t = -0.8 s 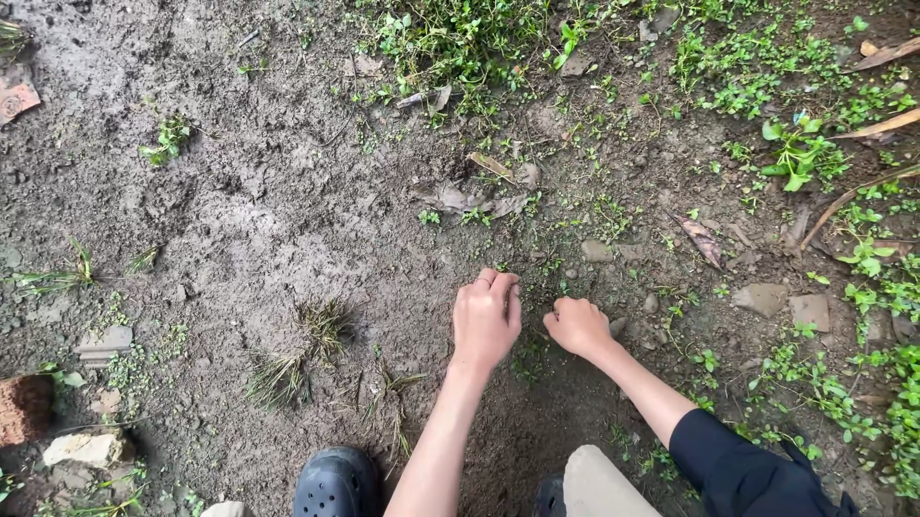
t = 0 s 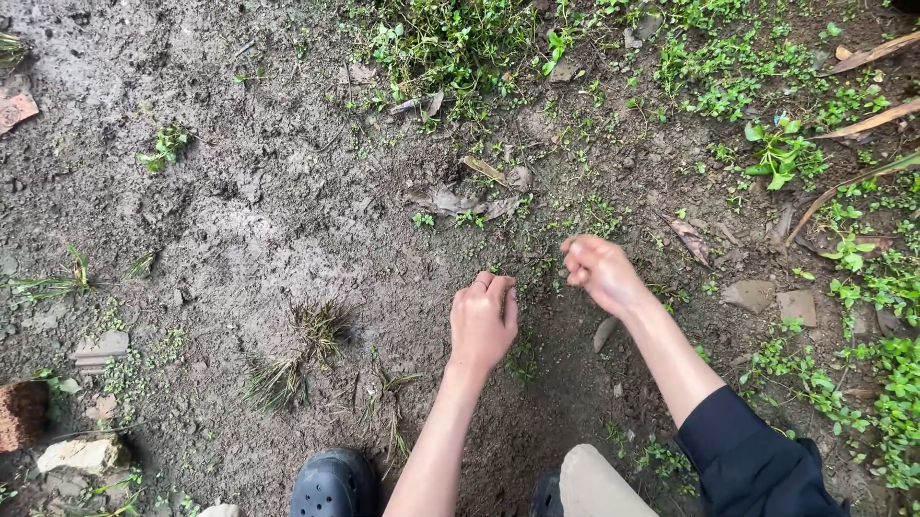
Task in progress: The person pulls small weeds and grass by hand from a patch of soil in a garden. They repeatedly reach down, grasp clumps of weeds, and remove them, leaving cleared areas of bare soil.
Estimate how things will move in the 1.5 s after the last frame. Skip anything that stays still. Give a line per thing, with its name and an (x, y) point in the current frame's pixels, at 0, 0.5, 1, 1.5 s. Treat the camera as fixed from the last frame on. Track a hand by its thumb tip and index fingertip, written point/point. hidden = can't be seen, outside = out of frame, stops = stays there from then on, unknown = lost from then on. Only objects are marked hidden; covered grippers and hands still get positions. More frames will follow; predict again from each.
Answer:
right hand: (569, 253)/(555, 249) (536, 365)/(523, 357) (517, 344)/(510, 344) (545, 327)/(544, 330)

